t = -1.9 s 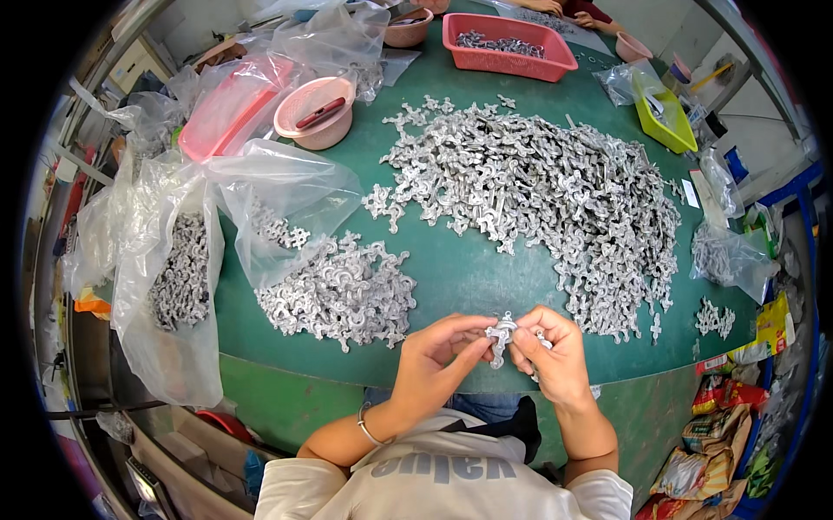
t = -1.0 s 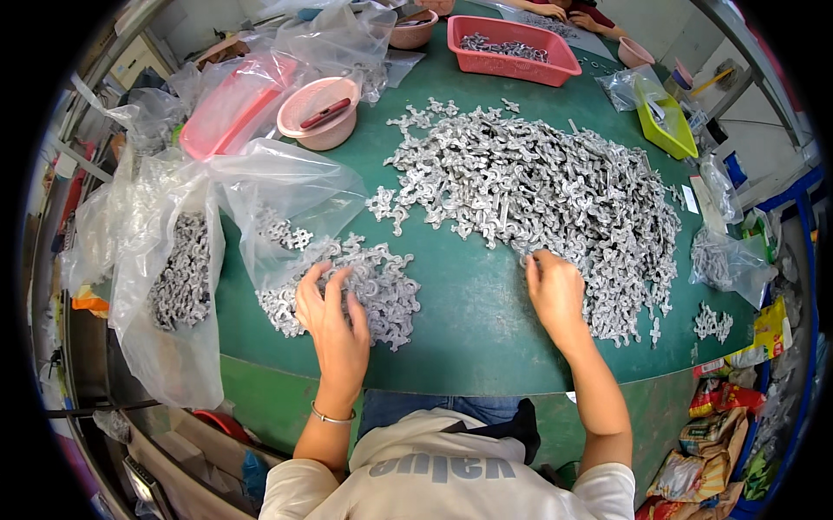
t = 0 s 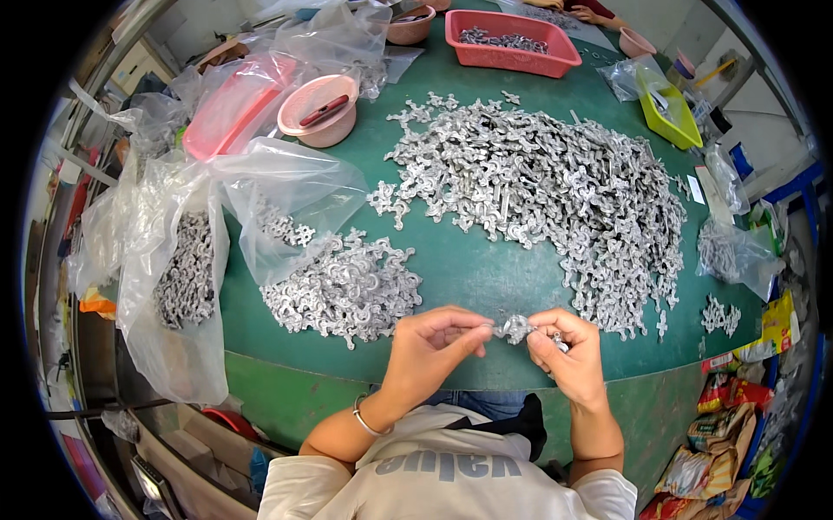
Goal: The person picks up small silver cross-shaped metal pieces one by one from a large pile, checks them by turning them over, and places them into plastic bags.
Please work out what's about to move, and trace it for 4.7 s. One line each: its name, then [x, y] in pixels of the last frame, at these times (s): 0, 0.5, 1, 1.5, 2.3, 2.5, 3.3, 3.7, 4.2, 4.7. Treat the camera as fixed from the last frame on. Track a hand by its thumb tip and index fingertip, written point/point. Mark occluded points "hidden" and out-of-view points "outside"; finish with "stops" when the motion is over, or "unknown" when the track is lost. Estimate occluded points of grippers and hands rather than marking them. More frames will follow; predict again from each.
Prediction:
silver metal cross: [514, 329] [516, 333] [517, 340] [521, 343] [527, 355] [532, 367] [542, 377] [549, 387] [560, 394] [563, 395]
left hand: [485, 335]/[489, 322] [484, 339]/[493, 335] [485, 347]/[499, 341] [494, 365]/[498, 341] [503, 386]/[507, 357] [511, 402]/[515, 374] [518, 399]/[525, 383] [526, 380]/[538, 393] [539, 390]/[554, 401] [543, 389]/[560, 401]
right hand: [531, 333]/[523, 328] [537, 328]/[525, 335] [537, 332]/[526, 332] [539, 338]/[521, 324] [545, 338]/[523, 337] [548, 342]/[526, 345] [558, 352]/[534, 355] [563, 362]/[540, 367] [574, 366]/[547, 376] [581, 373]/[550, 376]

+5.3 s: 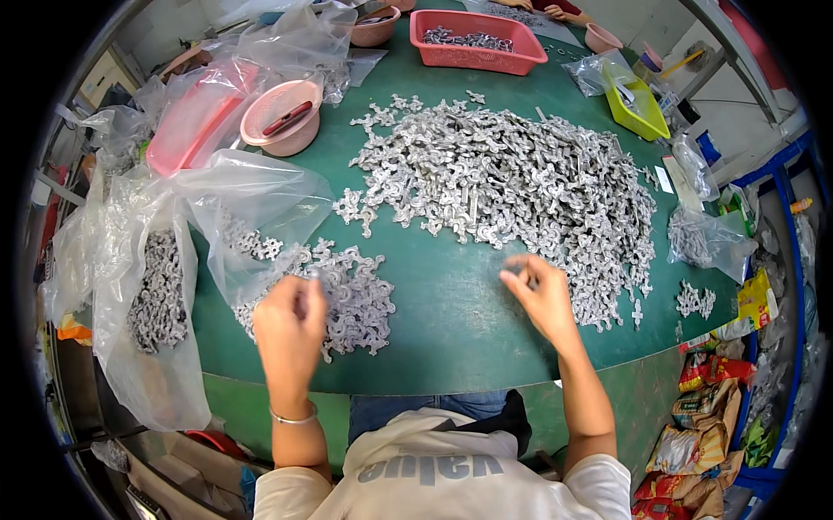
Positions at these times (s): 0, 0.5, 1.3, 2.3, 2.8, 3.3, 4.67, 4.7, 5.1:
silver metal cross: hidden [514, 244] [494, 326] [506, 349] hidden hidden hidden hidden hidden
silver metal cross: hidden hidden [530, 293] [530, 293] [535, 290] [503, 298] [496, 357] [496, 357] [405, 311]
left hand: [317, 287]/[311, 298] [330, 304]/[324, 314] [473, 358]/[477, 329] [473, 357]/[489, 364] [310, 301]/[316, 302] [382, 331]/[376, 317] [475, 380]/[491, 377] [475, 380]/[491, 377] [391, 334]/[397, 327]
right hand: [504, 278]/[509, 266] [521, 250]/[528, 258] [502, 342]/[489, 345] [519, 311]/[507, 336] [541, 292]/[546, 282] [513, 300]/[503, 301] [507, 329]/[505, 350] [507, 330]/[504, 350] [505, 307]/[497, 323]

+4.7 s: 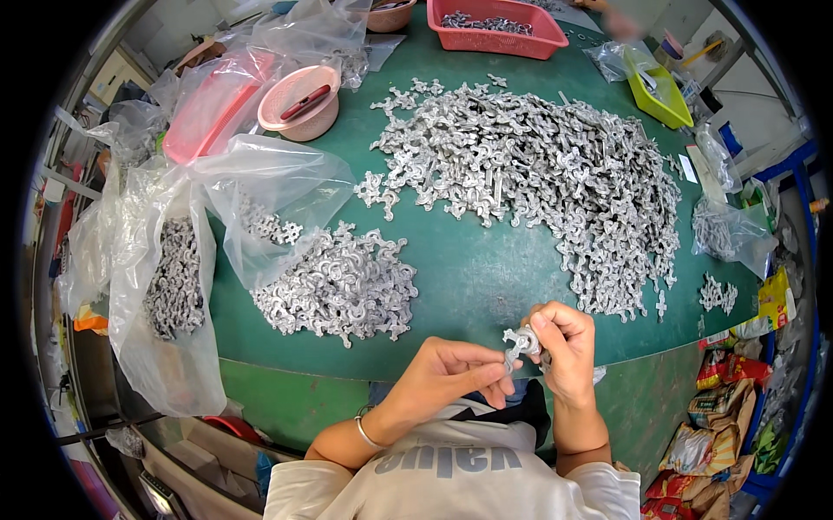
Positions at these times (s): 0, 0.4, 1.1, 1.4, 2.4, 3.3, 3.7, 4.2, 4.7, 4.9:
silver metal cross: [519, 344] [427, 294] hidden hidden hidden hidden hidden hidden hidden hidden
silver metal cross: hidden hidden [490, 229] [505, 265] [497, 338] hidden hidden hidden hidden hidden
small bunch of metal scraps: hidden hidden hidden hidden [549, 361] [595, 365] [595, 379] hidden hidden hidden
left hand: [497, 368]/[514, 365] [412, 318]/[419, 312] [306, 287]/[302, 304] [306, 283]/[302, 306] [465, 338]/[477, 328] [324, 288]/[325, 266] [272, 269]/[272, 247] [259, 294]/[263, 273] [297, 315]/[295, 292] [276, 328]/[260, 315]
right hand: [532, 316]/[528, 338] [530, 293]/[521, 309] [503, 236]/[508, 236] [527, 266]/[516, 280] [515, 348]/[508, 352] [597, 328]/[590, 327] [606, 369]/[604, 368] [577, 331]/[572, 328] [563, 349]/[561, 348] [612, 365]/[622, 364]

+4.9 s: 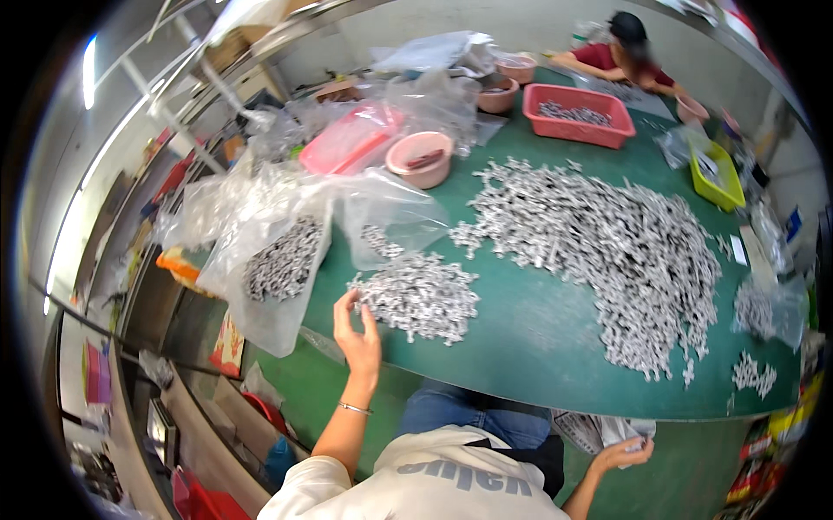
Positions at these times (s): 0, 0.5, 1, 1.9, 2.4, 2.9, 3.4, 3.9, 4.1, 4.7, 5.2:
handful of silver metal crosses: hidden hidden hidden [441, 306] [444, 305] [475, 283] [494, 255] [463, 240] [410, 233] [315, 250] hidden
large clear plastic bag of metal crosses: [271, 257] [271, 257] [271, 257] [271, 257] [271, 257] [271, 257] [271, 257] [281, 278] [280, 276] [273, 268] [275, 279]
left hand: [365, 307]/[357, 292] [383, 287]/[361, 276] [392, 300]/[376, 289] [384, 312]/[359, 300] [383, 310]/[359, 300] [370, 316]/[351, 307] [382, 333]/[355, 324] [291, 326]/[276, 335] [296, 324]/[275, 321] [297, 310]/[275, 304] [293, 312]/[273, 307]
right hand: [640, 438]/[651, 439] [441, 335]/[451, 257] [430, 334]/[432, 271] [443, 332]/[442, 282] [445, 323]/[443, 284] [464, 293]/[468, 260] [483, 265]/[493, 238] [451, 247]/[457, 216] [395, 229]/[398, 201] [289, 235]/[292, 228] [318, 266]/[312, 262]

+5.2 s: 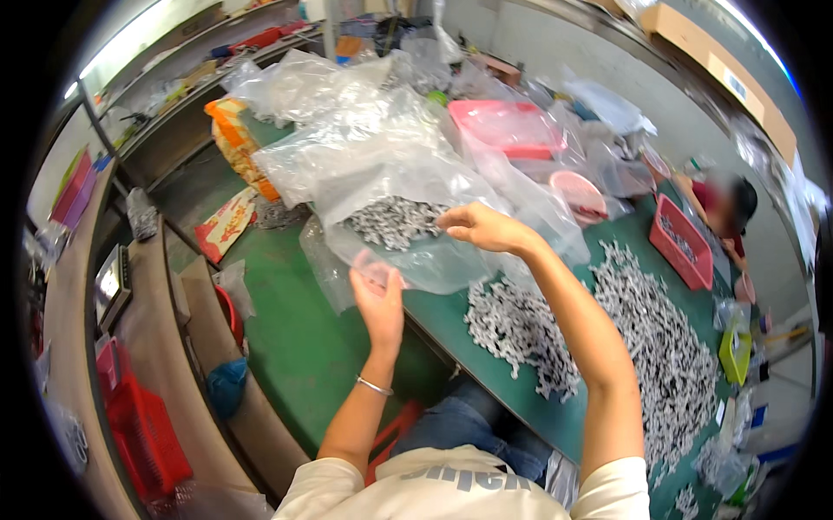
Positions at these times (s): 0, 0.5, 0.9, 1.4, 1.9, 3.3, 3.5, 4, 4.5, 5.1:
handful of silver metal crosses: hidden hidden [515, 327] [517, 327] [514, 325] [522, 329] [526, 332] [536, 334] [575, 325] [445, 248]
left hand: [395, 272]/[369, 251] [482, 321]/[464, 296] [505, 328]/[491, 309] [512, 330]/[497, 309] [517, 333]/[504, 306] [515, 334]/[510, 310] [515, 333]/[512, 311] [504, 329]/[497, 306] [459, 311]/[421, 294] [407, 274]/[381, 265]
right hand: [451, 240]/[439, 229] [532, 371]/[568, 315] [508, 359]/[540, 309] [506, 365]/[535, 310] [506, 354]/[527, 311] [516, 349]/[540, 318] [524, 345]/[545, 320] [532, 341]/[547, 323] [578, 316]/[585, 310] [446, 225]/[441, 225]

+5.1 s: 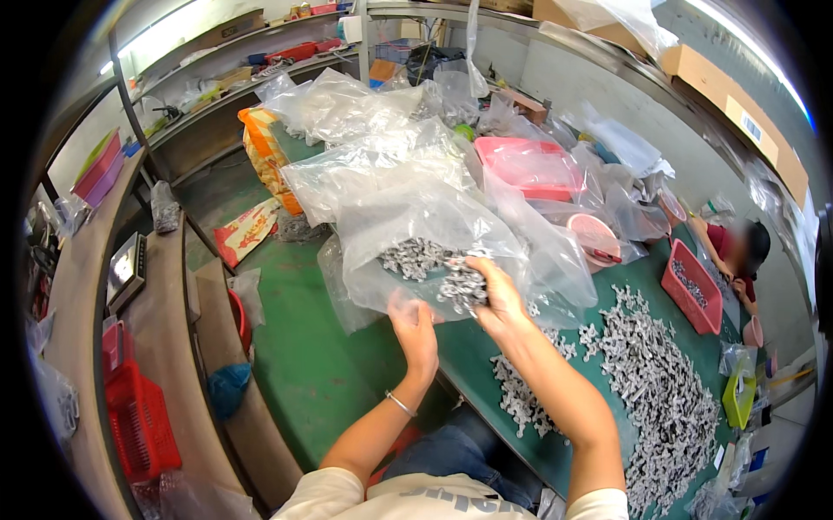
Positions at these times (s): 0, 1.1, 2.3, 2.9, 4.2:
handful of silver metal crosses: hidden [542, 403] [541, 396] [546, 391] [557, 388]
left hand: [425, 303]/[400, 290] [524, 391]/[514, 357] [540, 397]/[533, 365] [549, 387]/[541, 362] [563, 395]/[552, 360]
right hand: [468, 260]/[464, 259] [534, 451]/[578, 395] [531, 427]/[554, 396] [558, 399]/[567, 384] [564, 401]/[573, 387]

